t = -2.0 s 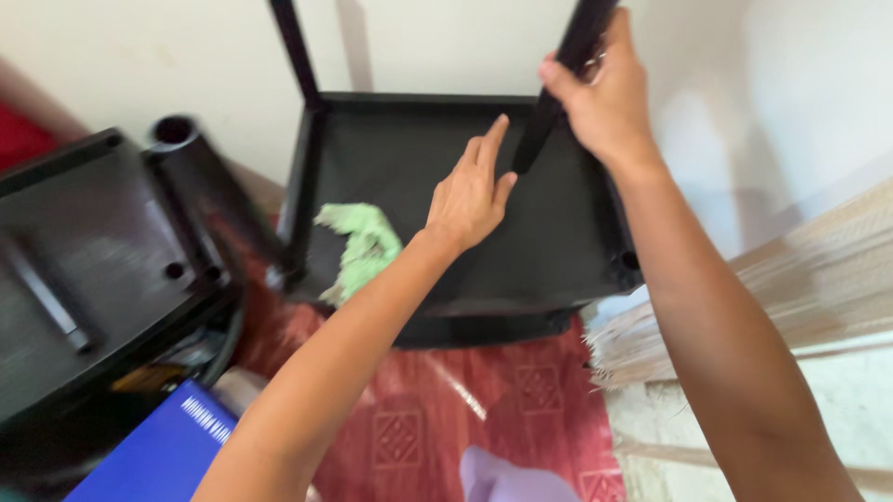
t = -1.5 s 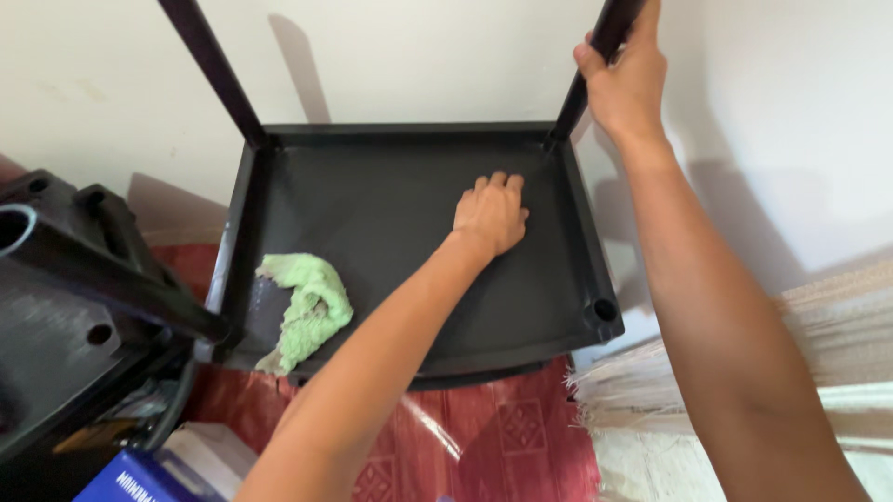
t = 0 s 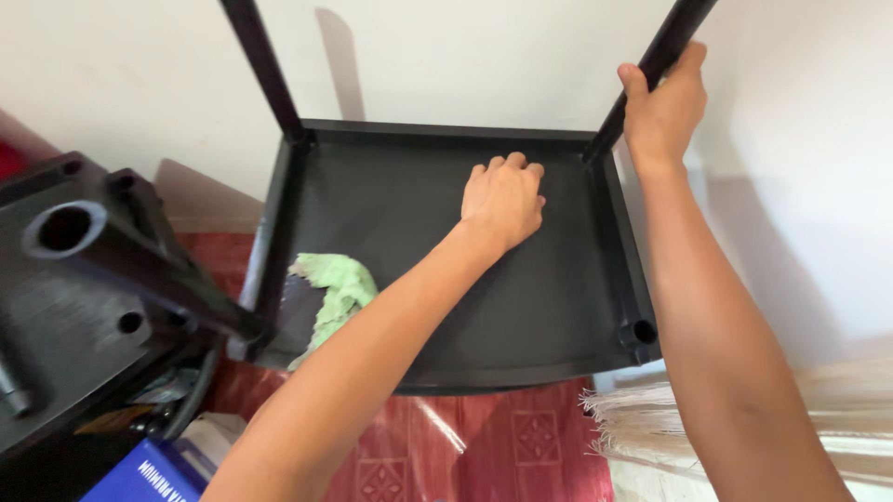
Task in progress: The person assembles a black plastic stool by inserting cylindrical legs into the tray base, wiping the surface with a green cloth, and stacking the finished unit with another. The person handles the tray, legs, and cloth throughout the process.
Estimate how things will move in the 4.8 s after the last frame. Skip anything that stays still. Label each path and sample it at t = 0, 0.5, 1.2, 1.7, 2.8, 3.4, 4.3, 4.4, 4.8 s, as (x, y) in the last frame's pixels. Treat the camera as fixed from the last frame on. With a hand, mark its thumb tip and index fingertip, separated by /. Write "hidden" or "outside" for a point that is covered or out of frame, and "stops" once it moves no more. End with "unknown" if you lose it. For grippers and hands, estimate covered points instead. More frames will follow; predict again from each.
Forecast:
black cylindrical leg: (653, 67) (666, 26) stops
black cylindrical leg: (8, 383) (8, 383) (8, 383) (8, 383) outside (107, 287) outside outside outside
left hand: (539, 202)/(532, 180) (479, 198)/(473, 156) (251, 334)/(244, 340) (62, 352)/(54, 343) (80, 346)/(19, 319) (202, 401)/(127, 357) (588, 338)/(617, 281) (620, 343)/(647, 283) (712, 368)/(741, 289)
right hand: (627, 72)/(664, 54) (514, 122)/(581, 62) (178, 296)/(194, 291) (33, 386)/(27, 361) (27, 372)/(48, 304) (128, 395)/(162, 338) (785, 268)/(876, 247) (825, 279)/outside (835, 296)/outside

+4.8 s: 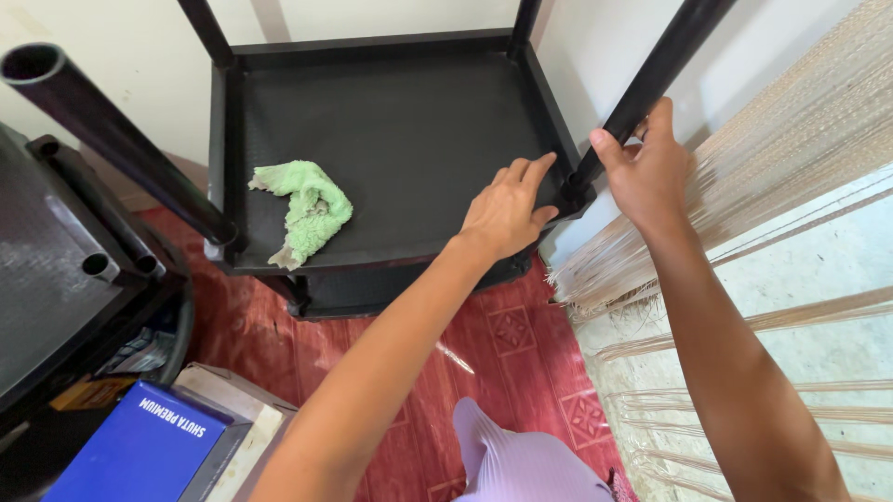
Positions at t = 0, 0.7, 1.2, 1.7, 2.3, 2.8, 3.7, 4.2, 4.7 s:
black cylindrical leg: (653, 81) (669, 111) (648, 102) (480, 174) stops
green cloth: (310, 206) (310, 206) (310, 206) (310, 206) (266, 228) (252, 263) outside (114, 310) (110, 279)
scuffed black plastic tray: (31, 272) (31, 272) (31, 272) (31, 272) (31, 272) (31, 272) outside outside outside
left hand: (552, 215)/(550, 152) (557, 213)/(566, 156) (524, 220)/(534, 176) (439, 214)/(444, 175) (216, 292)/(221, 286) (175, 316)/(182, 312) (60, 403)/(22, 399) (32, 432)/(23, 412) outside
right hand: (594, 133)/(630, 108) (590, 162)/(639, 149) (577, 153)/(620, 147) (460, 185)/(471, 141) (252, 276)/(246, 235) (240, 290)/(233, 279) outside (92, 301)/(126, 263) (118, 256)/(143, 255)

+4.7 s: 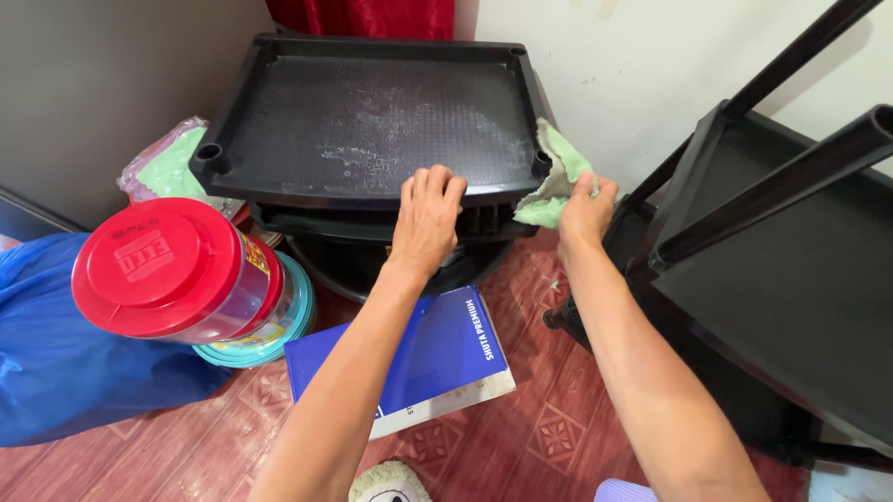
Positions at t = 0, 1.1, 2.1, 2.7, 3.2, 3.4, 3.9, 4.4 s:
green cloth: (555, 179) (503, 212) (495, 197) stops
scuffed black plastic tray: (377, 120) (402, 117) (390, 27) hidden hidden hidden outside outside
left hand: (454, 208)/(462, 187) (461, 197)/(468, 171) (452, 191)/(467, 164) (512, 11)/outside outside outside outside outside
right hand: (586, 173)/(588, 183) (543, 195)/(541, 184) (540, 129)/(535, 139) outside outside outside outside outside

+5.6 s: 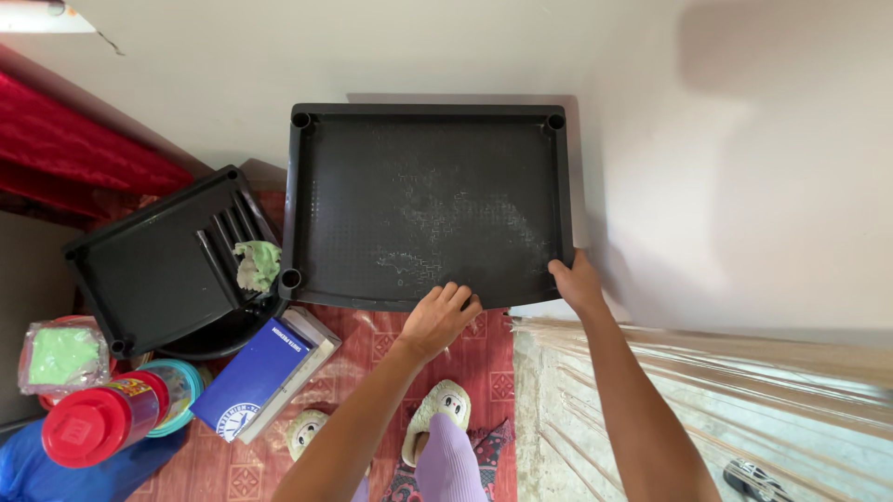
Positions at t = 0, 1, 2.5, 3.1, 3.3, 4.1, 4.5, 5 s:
scuffed black plastic tray: (428, 206) (428, 231) (421, 214) (417, 209) (419, 206) (413, 203) (425, 210) (404, 203)
left hand: (461, 316)/(474, 303) (513, 162)/(510, 145) (536, 111)/(519, 111) (534, 107)/(514, 103) (534, 104)/(511, 99) (536, 102)/(509, 102) (534, 100)/(506, 104) (532, 102)/(501, 106)
right hand: (553, 264)/(566, 249) (554, 126)/(573, 135) (561, 109)/(556, 137) (558, 103)/(555, 134) (559, 100)/(551, 134) (559, 101)/(557, 136) (556, 94)/(559, 129) (553, 100)/(559, 137)

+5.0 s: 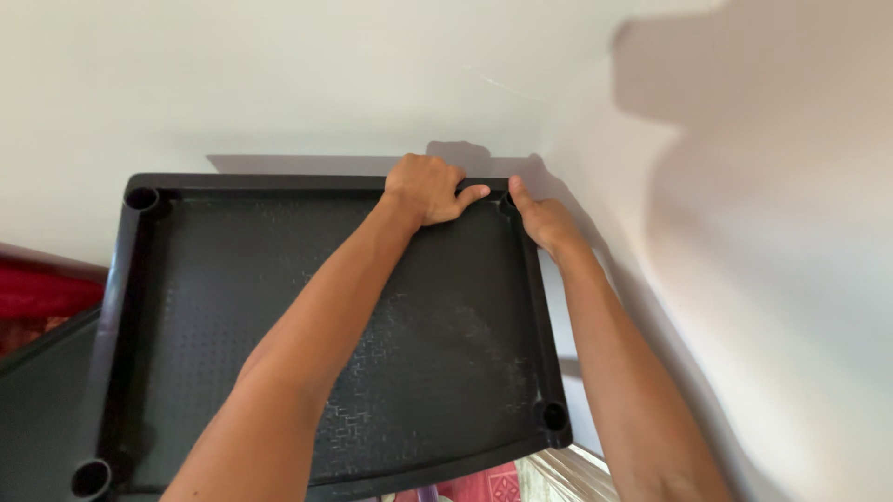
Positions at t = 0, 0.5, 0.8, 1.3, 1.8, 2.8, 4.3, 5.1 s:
scuffed black plastic tray: (335, 335) (349, 335) (361, 339) (360, 336) (365, 333) (351, 335) (359, 319) (356, 316)
left hand: (487, 190)/(449, 191) (492, 190)/(458, 192) (492, 191)/(459, 189) (406, 196)/(396, 180) (185, 198)/(179, 187) (173, 263)/(172, 239) (175, 251)/(185, 229) (150, 232)/(193, 229)
right hand: (515, 179)/(528, 213) (522, 178)/(527, 210) (521, 178)/(531, 207) (463, 186)/(475, 168) (264, 199)/(282, 191) (96, 231)/(158, 217) (106, 217)/(169, 216) (108, 214)/(169, 216)

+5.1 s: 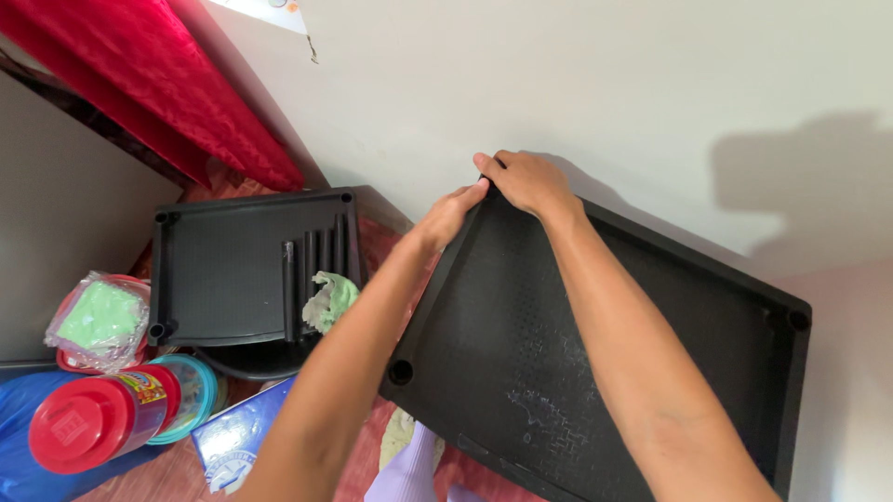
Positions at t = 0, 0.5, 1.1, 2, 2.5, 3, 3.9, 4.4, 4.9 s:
scuffed black plastic tray: (600, 356) (599, 353) (604, 357) (600, 359) (599, 361) (597, 387) (588, 388) (592, 387) (601, 391)
left hand: (479, 183)/(486, 194) (476, 207)/(481, 189) (477, 209)/(481, 192) (465, 218)/(476, 196) (419, 273)/(423, 262) (377, 331)/(400, 326) (373, 384)/(377, 369) (356, 367)/(377, 357) (415, 384)/(406, 336)
right hand: (479, 157)/(493, 179) (483, 159)/(491, 167) (482, 161)/(493, 170) (485, 156)/(498, 162) (420, 252)/(427, 232) (385, 310)/(396, 303) (339, 357)/(355, 353) (341, 361)/(359, 343) (442, 397)/(454, 360)

